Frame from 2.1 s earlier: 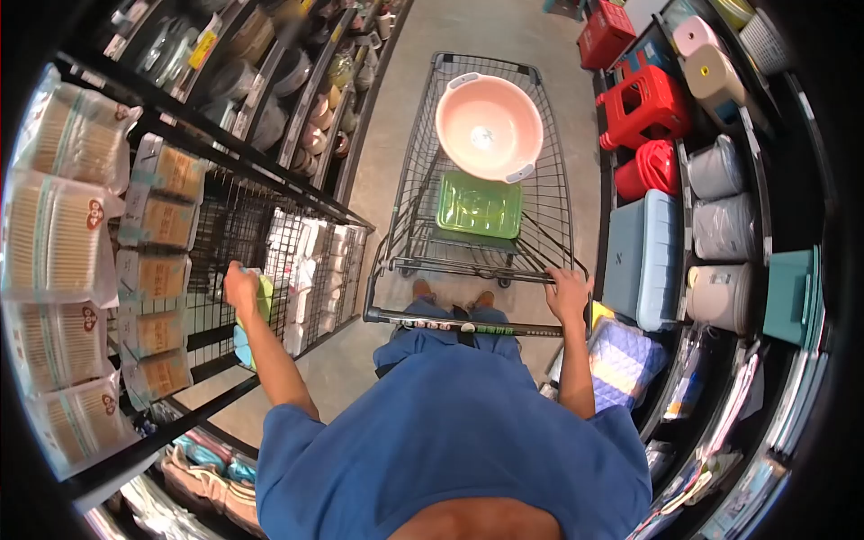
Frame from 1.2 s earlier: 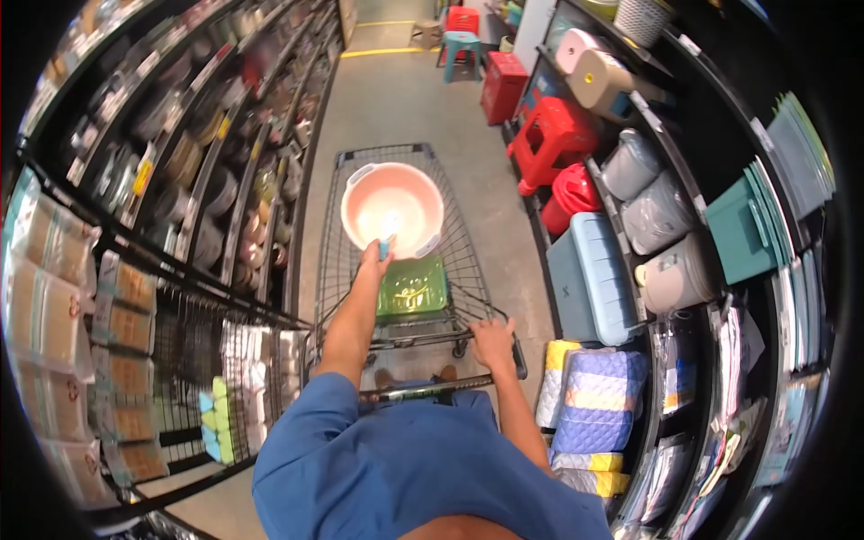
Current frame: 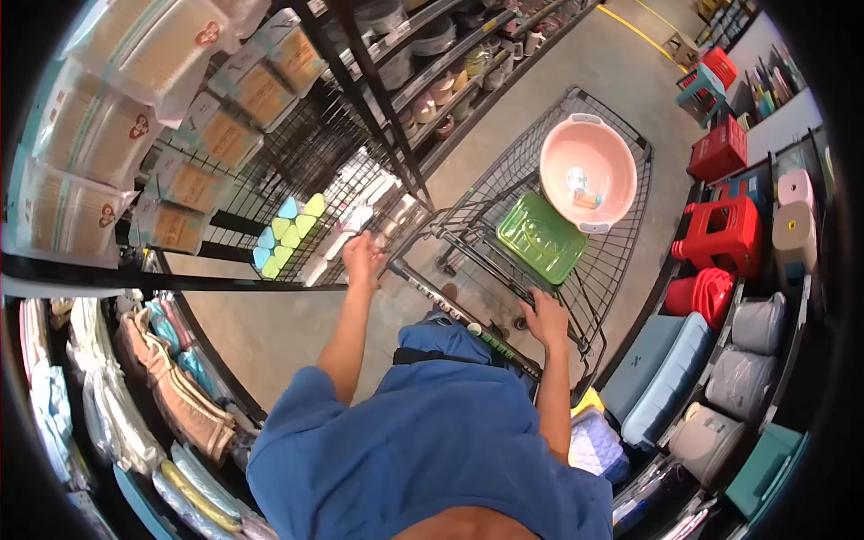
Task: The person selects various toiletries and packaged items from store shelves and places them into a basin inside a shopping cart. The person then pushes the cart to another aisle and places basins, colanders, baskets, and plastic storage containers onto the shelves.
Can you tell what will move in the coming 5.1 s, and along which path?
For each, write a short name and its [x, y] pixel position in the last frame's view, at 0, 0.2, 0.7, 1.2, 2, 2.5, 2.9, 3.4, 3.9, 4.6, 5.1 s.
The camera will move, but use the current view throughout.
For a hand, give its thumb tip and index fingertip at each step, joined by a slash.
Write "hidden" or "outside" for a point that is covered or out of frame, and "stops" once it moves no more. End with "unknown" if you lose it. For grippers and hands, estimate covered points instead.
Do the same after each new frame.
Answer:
square box of cotton swabs: hidden [363, 215] [381, 204] [569, 164] [579, 179] stops
small white cylindrical container: hidden hidden hidden hidden hidden hidden hidden [392, 280] [537, 189] [573, 202] [573, 202]
left hand: [369, 233]/[370, 236] [376, 228]/[347, 209] [388, 228]/[369, 210] [587, 187]/[583, 147] [447, 301]/[446, 298] [372, 271]/[369, 277] [367, 259]/[366, 270] [392, 276]/[399, 283] [534, 188]/[532, 198] [539, 327]/[545, 313] [512, 304]/[511, 289]

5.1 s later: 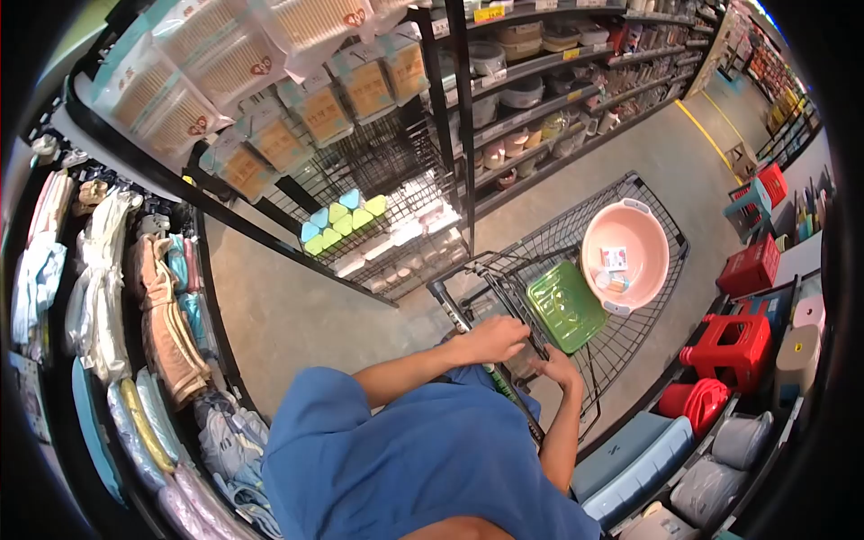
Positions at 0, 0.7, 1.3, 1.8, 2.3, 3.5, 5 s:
flat packet of bamboo toothpicks: [275, 142] [272, 136] [412, 204] [605, 249] stops
large bag of cotton swabs: [313, 20] [313, 20] [313, 20] [313, 20] [313, 20] outside [622, 249]
left hand: [525, 348]/[527, 335] [296, 137]/[255, 146] [441, 231]/[417, 207] [607, 285]/[603, 265] [530, 353]/[531, 341] [339, 22]/[339, 23] [586, 325]/[581, 322]

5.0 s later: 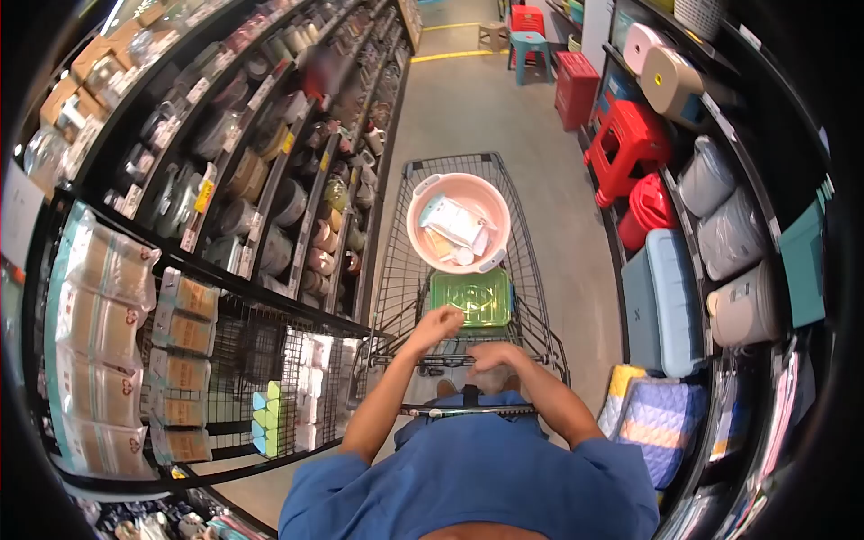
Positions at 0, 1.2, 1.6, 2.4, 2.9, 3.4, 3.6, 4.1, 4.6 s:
left hand: [463, 317]/[462, 315] [457, 388]/[452, 380] [460, 387]/[454, 376] [459, 384]/[453, 377] [461, 382]/[454, 376] [460, 378]/[454, 375] [460, 377]/[454, 372] [466, 325]/[467, 326] [455, 229]/[453, 235]

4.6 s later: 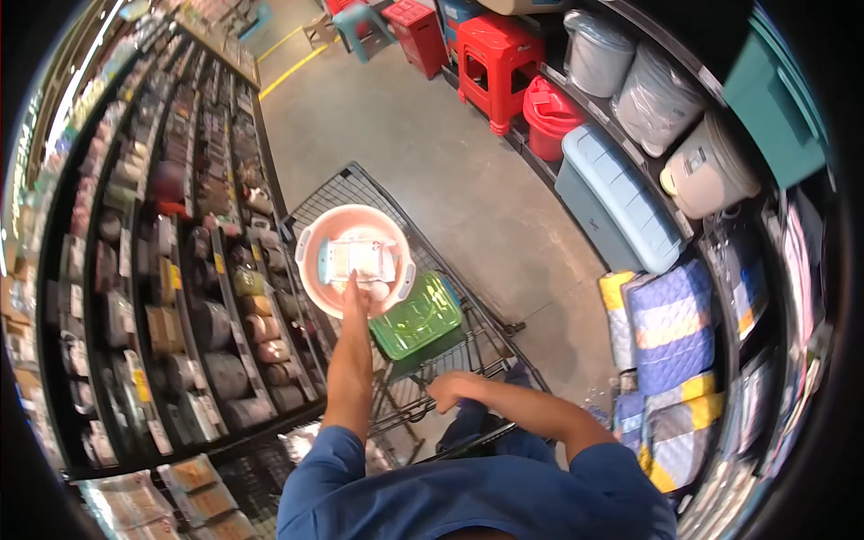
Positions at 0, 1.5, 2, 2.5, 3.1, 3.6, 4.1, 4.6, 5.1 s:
flat packet of bamboo toothpicks: [351, 285] [351, 285] [351, 285] [351, 285] [351, 285] [351, 285] [339, 251] [294, 299] [348, 403]
large bag of cotton swabs: [356, 262] outside outside stops
right hand: [446, 412]/[447, 400] [438, 417]/[435, 395] [443, 413]/[436, 383] [447, 406]/[450, 386] [443, 409]/[443, 396] [440, 409]/[442, 395] [439, 404]/[436, 387] [440, 399]/[440, 383] [442, 399]/[436, 378]

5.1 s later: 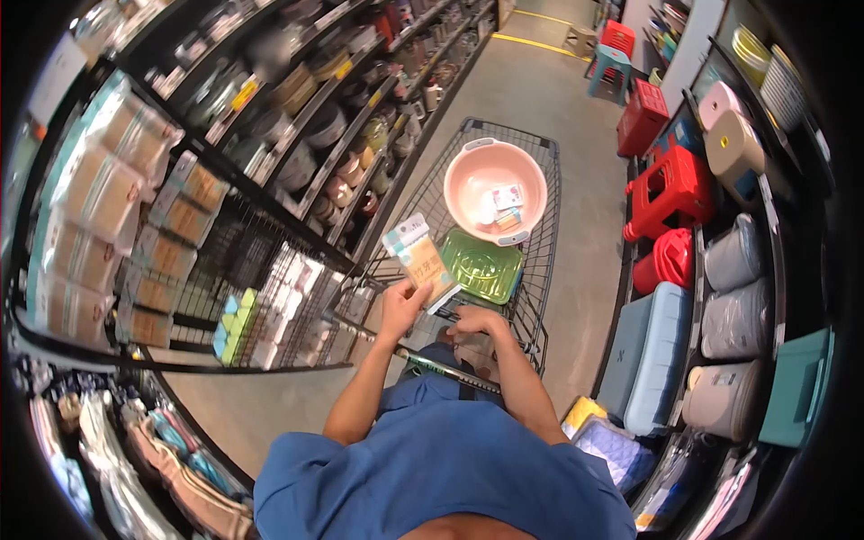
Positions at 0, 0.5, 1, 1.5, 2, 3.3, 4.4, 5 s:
square box of cotton swabs: [506, 198] [506, 198] [506, 198] [506, 198] [506, 198] [506, 198] [506, 198] [512, 177]
flat packet of bamboo toothpicks: [421, 262] [406, 279] [320, 279] [154, 314] [159, 311] [152, 292] stops
left hand: [429, 285]/[432, 290] [413, 299]/[410, 298] [328, 296]/[326, 294] [162, 326]/[163, 319] [166, 325]/[168, 318] [249, 296]/[249, 299] [496, 203]/[491, 188] [509, 187]/[508, 187]

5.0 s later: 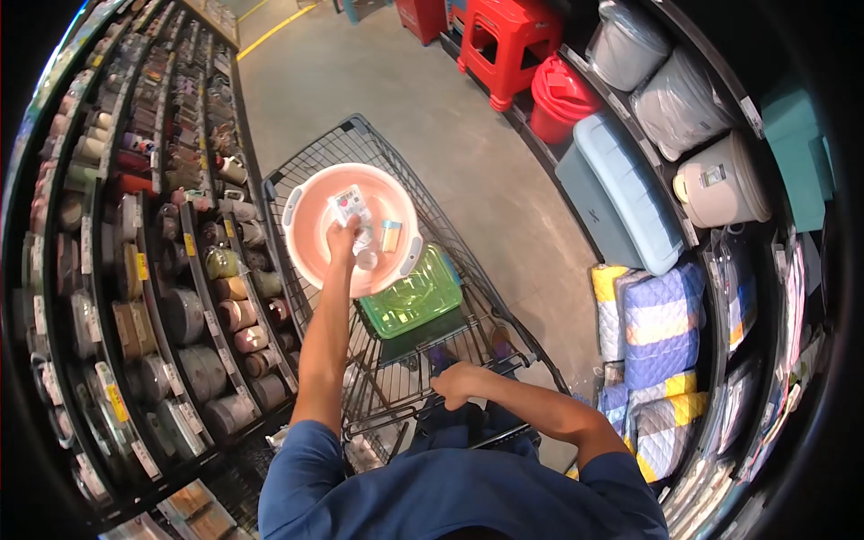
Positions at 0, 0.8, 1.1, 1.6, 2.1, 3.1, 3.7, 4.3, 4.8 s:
square box of cotton swabs: [348, 205] [256, 426] [271, 454] [289, 517] [262, 506] [334, 485] [340, 472] [306, 449] [307, 453]
left hand: [357, 216]/[356, 213] [287, 422]/[296, 432] [289, 457]/[296, 447] [290, 505]/[281, 512] [285, 490]/[290, 482] [336, 473]/[341, 471] [337, 452]/[338, 450] [318, 438]/[309, 436] [332, 437]/[324, 437]
right hand: [456, 401]/[448, 388] [454, 395]/[445, 378] [453, 400]/[442, 377] [452, 400]/[439, 369] [450, 416]/[436, 381] [452, 402]/[440, 369] stops

